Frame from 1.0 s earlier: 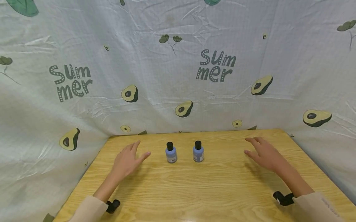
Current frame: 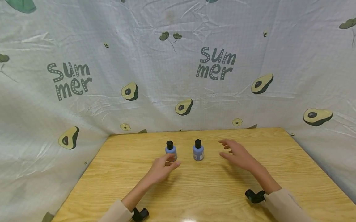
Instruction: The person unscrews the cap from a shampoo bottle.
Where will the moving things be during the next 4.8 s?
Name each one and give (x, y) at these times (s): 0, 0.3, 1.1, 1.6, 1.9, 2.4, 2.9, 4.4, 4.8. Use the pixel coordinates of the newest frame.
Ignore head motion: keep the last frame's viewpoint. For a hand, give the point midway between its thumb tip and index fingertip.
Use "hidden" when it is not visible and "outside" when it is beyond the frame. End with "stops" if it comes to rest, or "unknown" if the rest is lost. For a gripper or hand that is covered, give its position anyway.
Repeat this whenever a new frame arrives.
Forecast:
blue shampoo bottle with black cap: (199, 151) (199, 151) (199, 151) (196, 155) (195, 160) (193, 167) stops
left hand: (176, 158) (184, 154) (199, 150) (196, 153) (195, 158) (193, 166) stops
right hand: (217, 147) (212, 145) (209, 143) (210, 145) (210, 147) (207, 153) (201, 157) (193, 161) (193, 162)

